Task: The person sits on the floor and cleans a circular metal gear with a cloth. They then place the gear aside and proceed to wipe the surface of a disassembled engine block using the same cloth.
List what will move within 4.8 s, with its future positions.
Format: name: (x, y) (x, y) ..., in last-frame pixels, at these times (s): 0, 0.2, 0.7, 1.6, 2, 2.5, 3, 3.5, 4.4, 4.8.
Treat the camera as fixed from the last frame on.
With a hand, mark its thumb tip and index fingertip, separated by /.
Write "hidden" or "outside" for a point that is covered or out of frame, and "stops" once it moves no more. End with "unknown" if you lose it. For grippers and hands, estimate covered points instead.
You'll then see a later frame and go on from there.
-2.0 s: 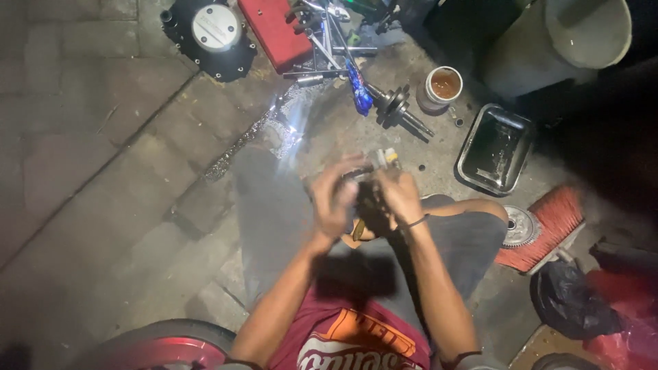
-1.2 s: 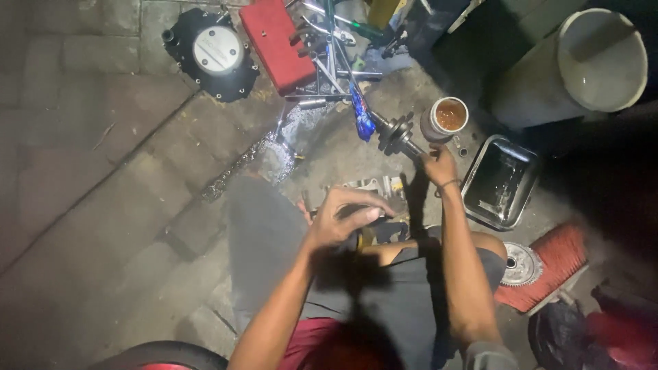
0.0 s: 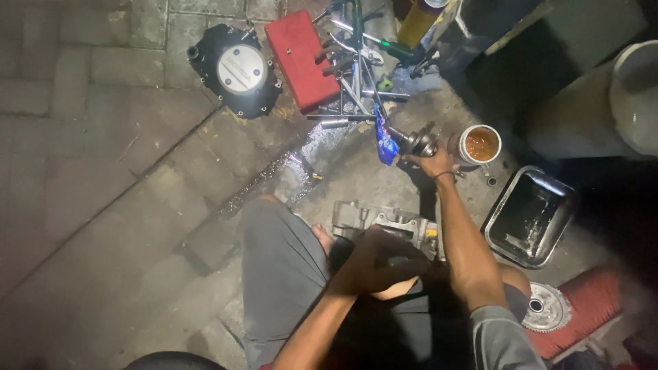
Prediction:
grey metal engine crankcase half: (385, 224) (385, 224) (385, 224) (386, 241) (397, 241) (395, 230) (402, 213) (396, 200) (391, 201) (390, 199)
left hand: (423, 265)/(424, 268) (412, 258)/(408, 256) (367, 235)/(379, 250) (402, 267)/(388, 292) (473, 256)/(471, 277) (351, 198)/(348, 173) (380, 221)/(366, 197) (377, 218)/(356, 197) (375, 200)/(354, 193) (372, 201)/(351, 183)
right hand: (406, 154)/(432, 142) (405, 153)/(432, 141) (398, 175)/(413, 151) (404, 247)/(399, 224) (424, 249)/(425, 248) (447, 224)/(445, 219) (456, 198)/(458, 196) (448, 168)/(451, 168) (437, 156)/(436, 153) (449, 167)/(454, 164)

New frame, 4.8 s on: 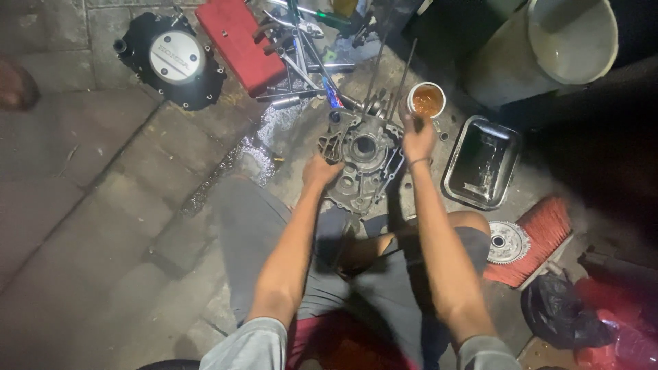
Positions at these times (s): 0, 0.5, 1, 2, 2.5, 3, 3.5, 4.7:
dark blue-grey cloth: (333, 231) (329, 231) (331, 236) (360, 224) (361, 219) (368, 217) (363, 214) (377, 180)
left hand: (343, 162)/(321, 150) (333, 176)/(318, 166) (341, 196)/(329, 189) (355, 196)/(351, 189) (346, 197)/(348, 189) (354, 198)/(351, 192) (349, 186)/(345, 183) (357, 225)/(358, 192)
right hand: (408, 117)/(412, 114) (332, 242)/(335, 228) (344, 244)/(340, 238) (361, 200)/(366, 189) (368, 191)/(375, 185) (376, 183)/(384, 177) (373, 186)/(379, 182) (391, 160)/(400, 154)

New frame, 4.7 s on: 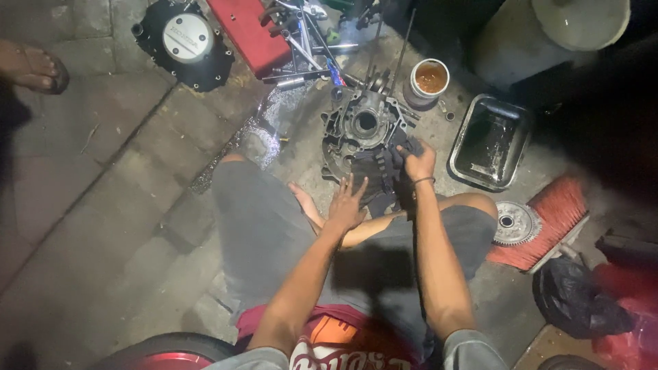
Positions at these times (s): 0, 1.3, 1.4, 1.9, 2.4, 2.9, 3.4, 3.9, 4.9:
right hand: (399, 145)/(408, 139) (404, 121)/(415, 123) (405, 121)/(415, 123) (407, 123)/(409, 128) (413, 123)/(415, 132) (408, 124)/(412, 136) (398, 138)/(413, 142) (405, 126)/(420, 131) (393, 151)/(405, 155)

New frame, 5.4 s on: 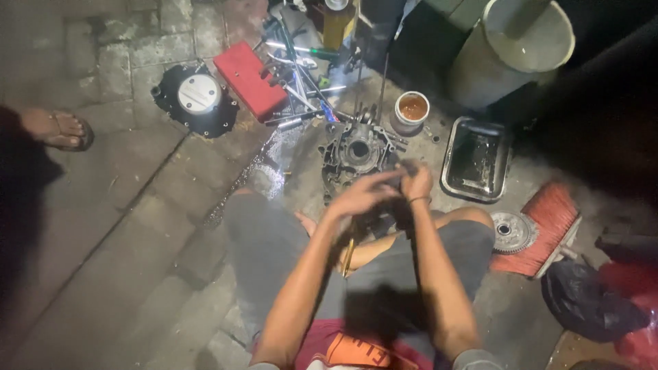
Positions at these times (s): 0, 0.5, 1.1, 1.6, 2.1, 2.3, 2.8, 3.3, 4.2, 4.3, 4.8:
dark blue-grey cloth: (387, 201) (379, 189) (380, 178) (378, 181) (378, 181) (380, 179) (378, 194) (376, 188) stops
left hand: (390, 197)/(398, 176) (351, 227)/(347, 197) (349, 227)/(346, 216) (349, 224)/(346, 217) (352, 227)/(347, 211) (354, 223)/(349, 202) (349, 222)/(348, 221) (347, 220)/(347, 218) stops
right hand: (401, 164)/(406, 158) (391, 149)/(403, 141) (381, 136)/(394, 131) (385, 137)/(393, 132) (385, 138)/(395, 139) (390, 144)/(398, 141) (393, 143)/(402, 138) (385, 136)/(397, 128) (377, 138)/(383, 131) (379, 140)/(385, 133) (379, 134)/(385, 126)

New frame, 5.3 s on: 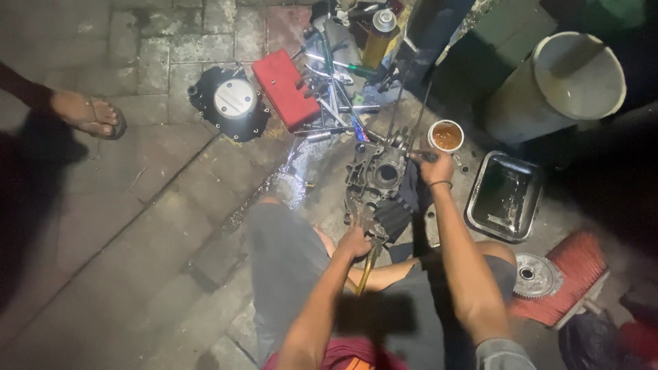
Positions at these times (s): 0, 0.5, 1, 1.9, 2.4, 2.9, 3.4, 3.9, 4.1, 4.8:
dark blue-grey cloth: (401, 208) (402, 208) (398, 211) (399, 208) (400, 209) (396, 215) (396, 213) (394, 232) (399, 235) (405, 225)
left hand: (372, 243)/(369, 219) (371, 241)/(368, 215) (372, 242)/(370, 223) (371, 235)/(373, 228) (382, 237)/(371, 219) (373, 243)/(369, 223) (374, 241)/(363, 214) (365, 234)/(363, 238) (365, 226)/(360, 227) (369, 258)/(352, 251)
right hand: (415, 160)/(421, 152) (422, 172)/(429, 169) (417, 163)/(428, 160) (423, 175)/(430, 174) (425, 183)/(431, 182) (414, 167)/(425, 163) (418, 186)/(429, 187) (416, 235)/(415, 230) (426, 225)/(436, 218) (438, 221)/(440, 213)

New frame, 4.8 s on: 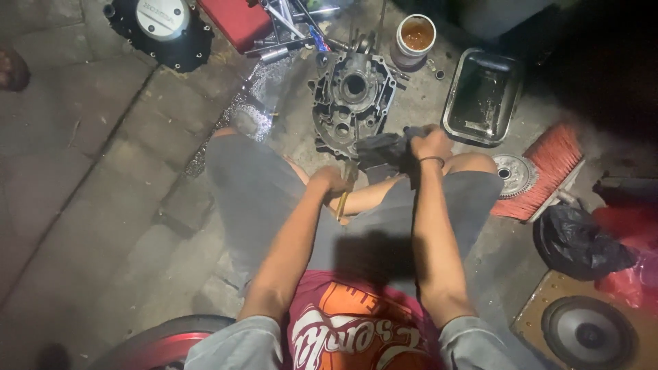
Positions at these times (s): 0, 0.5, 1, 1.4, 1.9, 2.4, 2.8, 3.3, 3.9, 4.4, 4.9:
grey metal engine crankcase half: (352, 101) (352, 101) (352, 101) (352, 101) (352, 101) (352, 101) (355, 116) (351, 124) stops
dark blue-grey cloth: (387, 150) (404, 157) (420, 157) stops
yellow-handled paintbrush: (345, 189) (346, 177) (351, 170) (363, 165) (376, 149) (374, 143) (384, 112) (369, 94) (370, 91) (371, 95) (366, 92)
left hand: (352, 189)/(335, 185) (343, 165)/(337, 167) (346, 150)/(345, 159) (356, 147)/(354, 155) (373, 145)/(372, 151) (365, 142)/(366, 145) (344, 149)/(343, 148) (352, 179)/(349, 179) stops
right hand: (420, 140)/(423, 131) (392, 140)/(394, 130) (355, 173)/(347, 149) (349, 177)/(352, 157) (366, 162)/(369, 154) (370, 145)/(372, 142) (385, 114)/(387, 108) (372, 97)/(374, 90) (375, 95)/(374, 88) (373, 99)/(373, 89) (364, 97)/(367, 99)

